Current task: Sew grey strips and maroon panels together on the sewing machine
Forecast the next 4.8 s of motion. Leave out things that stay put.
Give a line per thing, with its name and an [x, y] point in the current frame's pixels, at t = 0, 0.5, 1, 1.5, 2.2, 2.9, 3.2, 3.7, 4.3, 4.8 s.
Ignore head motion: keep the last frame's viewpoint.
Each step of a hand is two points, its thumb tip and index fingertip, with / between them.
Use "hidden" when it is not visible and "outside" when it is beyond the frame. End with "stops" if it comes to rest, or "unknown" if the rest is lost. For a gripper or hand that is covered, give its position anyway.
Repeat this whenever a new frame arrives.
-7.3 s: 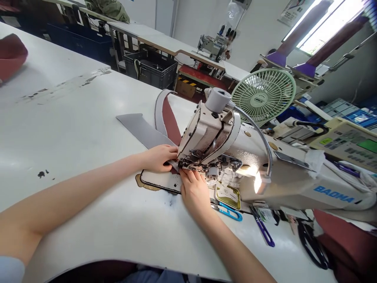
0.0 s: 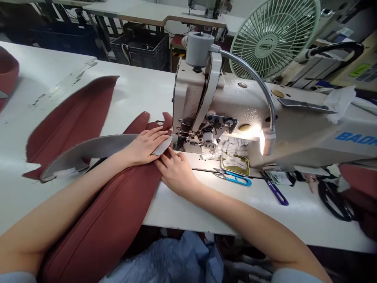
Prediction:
grey and maroon curved strip piece: [91, 148] [101, 142] [111, 141] [113, 143] [121, 145] [125, 143] [125, 141] [127, 138] [127, 136] [125, 134]
large seamed maroon panel: [109, 216] [121, 215] [129, 209] [131, 213] [137, 214] [135, 210] [134, 207] [126, 203] [119, 204] [111, 204]
left hand: [160, 151]/[169, 137] [164, 153]/[174, 142] [162, 153]/[174, 143] [164, 154]/[176, 146] [168, 156]/[178, 148] [171, 155]/[179, 155] [171, 151]/[178, 151] [175, 151]/[176, 154] [176, 149]/[174, 150] unknown
right hand: [160, 172]/[155, 160] [167, 184]/[160, 171] [167, 182]/[162, 171] [171, 184]/[165, 172] [176, 187]/[170, 174] [179, 187]/[175, 175] [179, 181]/[174, 170] [174, 172]/[170, 162] [171, 163]/[169, 154] [164, 168]/[162, 158]

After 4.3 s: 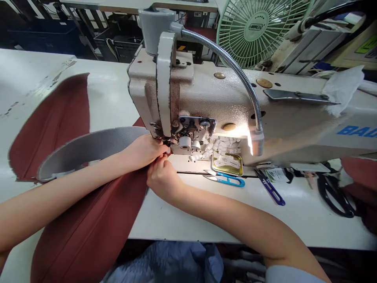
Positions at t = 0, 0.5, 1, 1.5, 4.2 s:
grey and maroon curved strip piece: [91, 146] [91, 144] [91, 141] [95, 133] [110, 164]
large seamed maroon panel: [94, 220] [84, 222] [78, 219] [77, 209] [122, 200]
right hand: [156, 168]/[154, 158] [148, 173]/[146, 163] [148, 167]/[147, 156] [149, 161]/[146, 152] [163, 169]/[162, 166]

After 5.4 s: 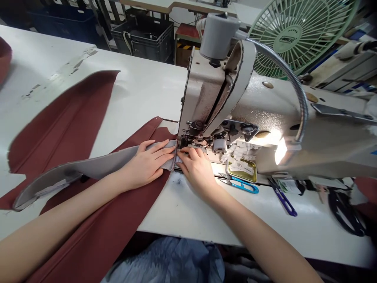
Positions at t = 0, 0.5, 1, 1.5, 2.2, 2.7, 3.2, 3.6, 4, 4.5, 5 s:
grey and maroon curved strip piece: [88, 167] [89, 163] [89, 163] [90, 164] [90, 162] [90, 159] [89, 160] [93, 157] [108, 151] [108, 154] [107, 156]
large seamed maroon panel: [103, 228] [105, 224] [105, 226] [104, 226] [101, 229] [104, 225] [104, 224] [101, 225] [111, 217] [110, 222] [104, 225]
small white label: [178, 160] [179, 158] [179, 159] [178, 158] [178, 160] [180, 158] [176, 154] [177, 149] [183, 154] [184, 151] [184, 149]
left hand: [161, 164]/[175, 156] [161, 163]/[174, 157] [161, 164]/[175, 157] [160, 163]/[173, 156] [162, 163]/[174, 159] [163, 163]/[173, 160] [163, 164]/[174, 160] [164, 161]/[177, 151] [174, 157]/[184, 148] [176, 176]/[182, 160] [174, 175]/[181, 165]
right hand: [178, 162]/[177, 154] [178, 160]/[178, 154] [177, 162]/[178, 155] [178, 160]/[178, 155] [176, 161]/[178, 154] [183, 162]/[183, 157] [182, 163]/[175, 159] [182, 161]/[175, 155] [190, 158]/[183, 152] [191, 158]/[186, 151] [188, 161]/[183, 158]

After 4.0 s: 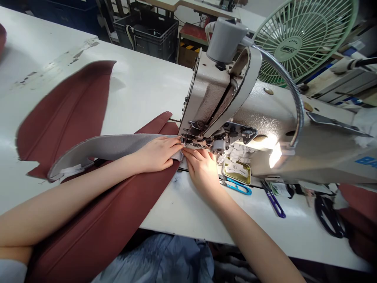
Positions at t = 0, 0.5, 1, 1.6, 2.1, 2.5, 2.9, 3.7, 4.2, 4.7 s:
grey and maroon curved strip piece: [106, 145] [106, 149] [105, 151] [115, 136] [118, 132] [121, 133] [99, 123] outside [26, 229] [9, 249]
large seamed maroon panel: [106, 212] [105, 217] [98, 219] [101, 206] [97, 206] [89, 202] [71, 197] [73, 115] [102, 117] [102, 117]
left hand: [172, 155]/[183, 148] [174, 175]/[180, 159] [171, 173]/[179, 164] [173, 157]/[177, 154] [172, 158]/[177, 154] [89, 131]/[111, 118] [22, 97]/[36, 102] [37, 248]/[25, 261] unknown
right hand: [188, 158]/[182, 151] [189, 157]/[184, 150] [186, 161]/[181, 157] [189, 157]/[185, 148] [187, 156]/[183, 150] [178, 169]/[169, 159] [162, 169]/[151, 160] [156, 150]/[145, 126] [153, 145]/[140, 139] [154, 156]/[133, 145]

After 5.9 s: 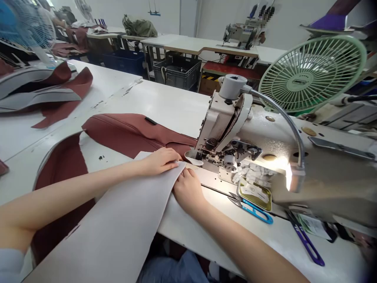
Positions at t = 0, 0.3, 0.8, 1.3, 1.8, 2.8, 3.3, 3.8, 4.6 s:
grey and maroon curved strip piece: [59, 169] [59, 169] [59, 169] [59, 169] [59, 169] [86, 226] [88, 226] [96, 236] [126, 223]
wide grey-backed fabric panel: [118, 224] [117, 221] [135, 213] [141, 209] [146, 208] [157, 208] [165, 205] [171, 197] [177, 180]
left hand: [179, 163]/[178, 164] [175, 155]/[176, 156] [185, 160]/[190, 163] [188, 160]/[192, 163] [191, 161]/[195, 163] [189, 165]/[197, 166] [188, 166]/[197, 171] [179, 184]/[191, 190] [187, 171]/[195, 175]
right hand: [175, 181]/[172, 179] [174, 181]/[172, 178] [186, 182]/[185, 180] [190, 185]/[186, 181] [193, 185]/[189, 180] [190, 194]/[187, 194] [192, 192]/[189, 188] [179, 230]/[180, 235] [195, 206]/[190, 202]

